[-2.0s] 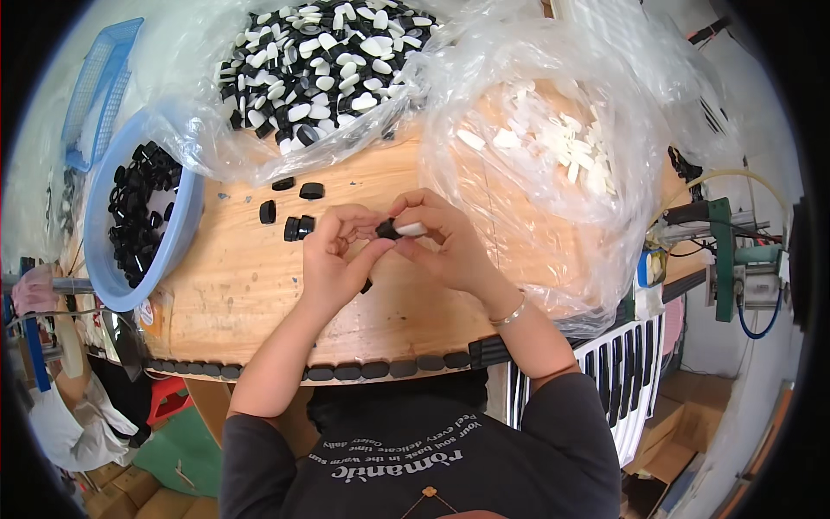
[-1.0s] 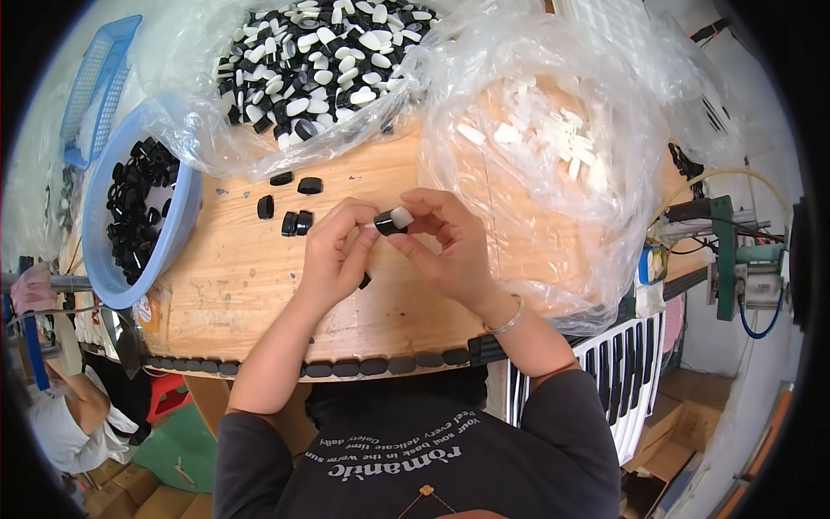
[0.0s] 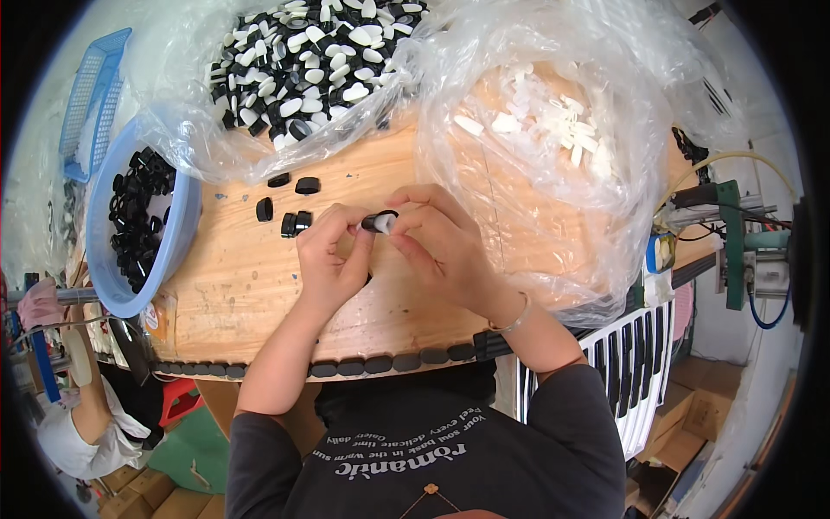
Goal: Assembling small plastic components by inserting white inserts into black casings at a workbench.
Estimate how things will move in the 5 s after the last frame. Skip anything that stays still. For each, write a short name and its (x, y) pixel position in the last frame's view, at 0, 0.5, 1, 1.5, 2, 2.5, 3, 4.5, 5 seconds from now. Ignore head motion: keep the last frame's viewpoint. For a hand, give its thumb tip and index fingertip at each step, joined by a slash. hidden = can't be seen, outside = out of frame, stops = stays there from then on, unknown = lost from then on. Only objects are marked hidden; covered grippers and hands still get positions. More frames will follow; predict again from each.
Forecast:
white bristle insert: (385, 223) (391, 223) (385, 232) (384, 232) (385, 224) (378, 216) (368, 219) (377, 221) (369, 222)
left hand: (361, 227)/(369, 221) (364, 232)/(372, 224) (363, 236)/(368, 225) (372, 235)/(375, 223) (380, 232)/(374, 203) (380, 224)/(373, 197) (371, 234)/(367, 192) (369, 231)/(369, 198) (373, 231)/(360, 197)
right hand: (394, 241)/(398, 233) (389, 242)/(395, 230) (385, 244)/(391, 233) (388, 247)/(387, 235) (388, 245)/(389, 226) (398, 240)/(399, 219) (530, 123)/(524, 113) (401, 232)/(397, 225) (393, 229)/(397, 223)

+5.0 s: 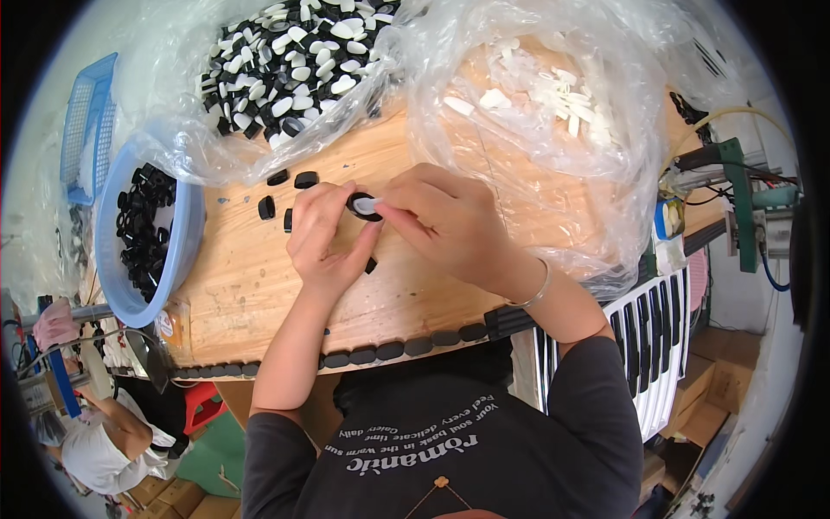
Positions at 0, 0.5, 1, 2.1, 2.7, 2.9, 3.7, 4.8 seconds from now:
black oval casing: (364, 206) (358, 208) (375, 209) (383, 222) (374, 211) (373, 215) (374, 210) (362, 206)
white bristle insert: (366, 206) (358, 209) (376, 209) (383, 222) (374, 211) (374, 215) hidden (362, 205)
left hand: (372, 217)/(355, 183) (367, 218)/(350, 184) (370, 219)/(361, 187) (361, 228)/(367, 207) (380, 219)/(364, 185) (381, 220)/(366, 187) (379, 218)/(372, 185) (376, 222)/(354, 180)
right hand: (389, 211)/(392, 204) (380, 225)/(368, 216) (376, 229)/(371, 191) (383, 236)/(377, 216) (383, 222)/(374, 201) (378, 220)/(371, 203) (374, 209)/(372, 203) (506, 80)/(505, 78)

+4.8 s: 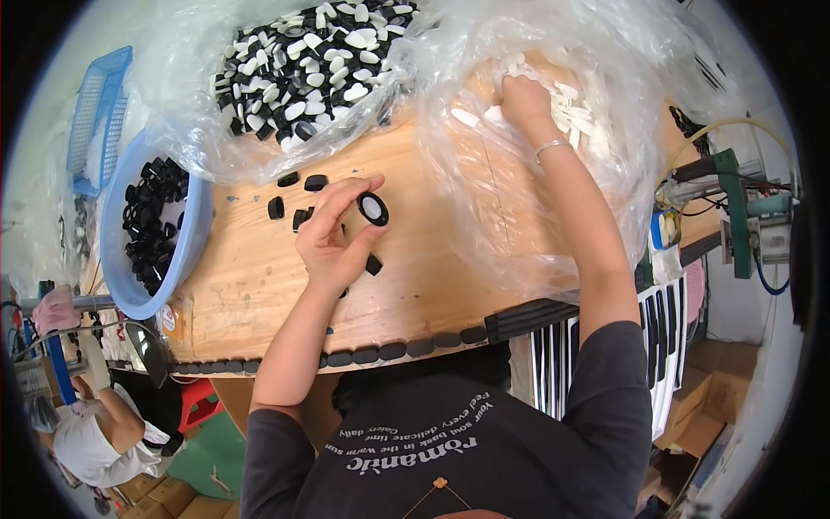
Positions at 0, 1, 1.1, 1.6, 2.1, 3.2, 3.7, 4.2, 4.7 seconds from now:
black oval casing: (372, 209) (388, 222) (386, 208) (405, 189) hidden hidden hidden hidden hidden
black oval casing: (373, 265) (373, 265) (373, 265) (373, 265) (373, 265) (373, 265) (373, 265) (373, 265) (382, 239)
left hand: (385, 225)/(366, 183) (397, 230)/(385, 198) (395, 225)/(385, 193) (365, 208)/(367, 208) (310, 182)/(317, 165) (429, 219)/(421, 168) (438, 271)/(451, 253) (430, 277)/(449, 258) (385, 253)/(396, 230)
right hand: (510, 94)/(510, 92) (386, 218)/(391, 208) (383, 208)/(385, 196) (404, 194)/(398, 180) (340, 61)/(371, 13) (565, 283)/(565, 262) (518, 265)/(525, 254) (466, 183)/(465, 180) (490, 106)/(494, 94)

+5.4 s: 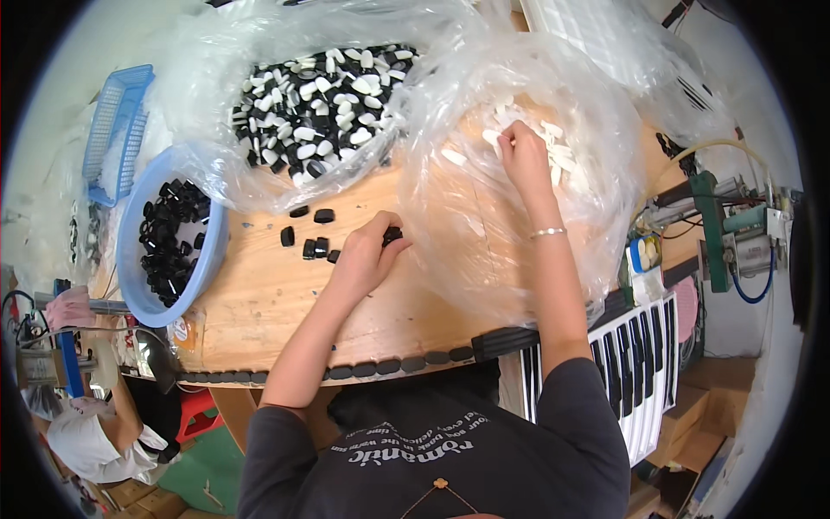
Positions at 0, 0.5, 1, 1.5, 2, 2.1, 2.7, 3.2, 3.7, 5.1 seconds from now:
black oval casing: (392, 235) (362, 222) (368, 217) (385, 228) (389, 228) (389, 226) (391, 231) (386, 230) (393, 232) (384, 240)
white bristle insert: (493, 138) (411, 193) (404, 207) (401, 226) (403, 226) (404, 226) (397, 228) (392, 225) (398, 227) (392, 237)
left hand: (403, 242)/(398, 229) (359, 220)/(362, 206) (368, 227)/(360, 207) (384, 242)/(367, 222) (385, 241)/(375, 226) (381, 237)/(377, 228) (379, 237)/(382, 223) (379, 240)/(375, 234) stops
right hand: (501, 141)/(506, 137) (426, 195)/(421, 188) (405, 214)/(401, 202) (397, 234)/(392, 227) (396, 244)/(389, 222) (395, 242)/(391, 221) (392, 241)/(404, 223) (407, 228)/(410, 221) (394, 248)/(399, 232) (389, 250)/(394, 241)

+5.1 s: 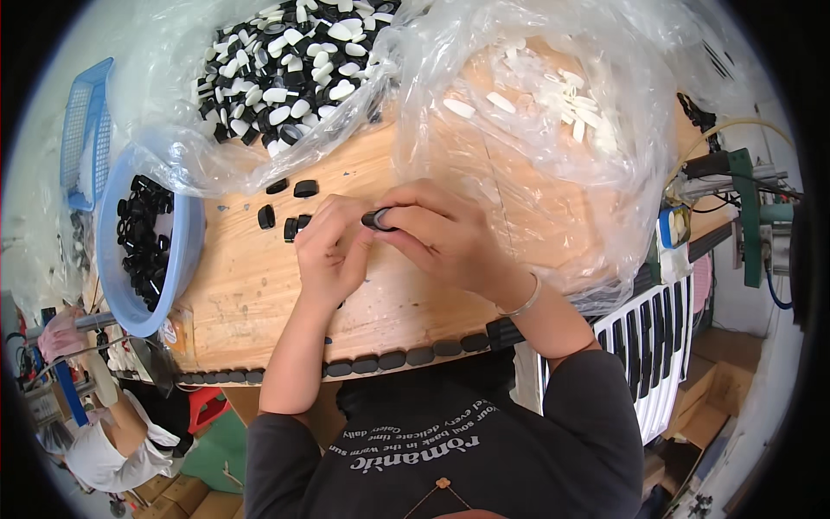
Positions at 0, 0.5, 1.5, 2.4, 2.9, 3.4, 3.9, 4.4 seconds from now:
black oval casing: (376, 219) (378, 209) (350, 214) (374, 216) (385, 232) (358, 209) (365, 212) (383, 218)
white bristle insert: (385, 218) (384, 208) (349, 214) (374, 216) (365, 212) (357, 208) (365, 212) (389, 217)
left hand: (370, 223)/(372, 214) (373, 218)/(363, 192) (369, 221)/(337, 182) (381, 223)/(360, 190) (390, 230)/(380, 198) (364, 215)/(351, 183) (377, 224)/(356, 184) (388, 230)/(381, 194)
right hand: (383, 233)/(387, 223) (384, 228)/(386, 214) (477, 185)/(475, 184) (385, 226)/(392, 222) (384, 230)/(370, 214) (438, 144)/(430, 133) (523, 89)/(521, 85) (400, 213)/(402, 213)

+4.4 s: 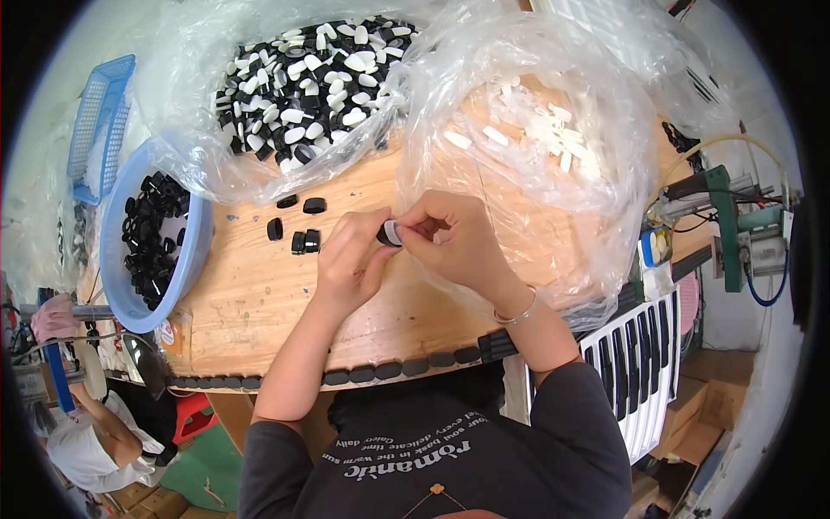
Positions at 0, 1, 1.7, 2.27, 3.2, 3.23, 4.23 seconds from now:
black oval casing: (388, 234) (402, 206) hidden hidden hidden hidden hidden
white bristle insert: (393, 232) (380, 220) hidden hidden hidden hidden hidden
black oval casing: (314, 205) (314, 205) (314, 205) (349, 212) (380, 213) (384, 209) (385, 216)
white bristle insert: (458, 139) (458, 139) (456, 138) (455, 137) (408, 213) stops
left hand: (391, 246)/(387, 211) (381, 227)/(376, 203) (309, 203)/(302, 201) (348, 220)/(348, 200) (380, 226)/(373, 215) stops
right hand: (403, 229)/(405, 229) (397, 224)/(393, 208) (378, 83)/(399, 48) (463, 146)/(458, 134) (390, 236)/(383, 224) (392, 231)/(385, 218) (397, 231)/(389, 208)

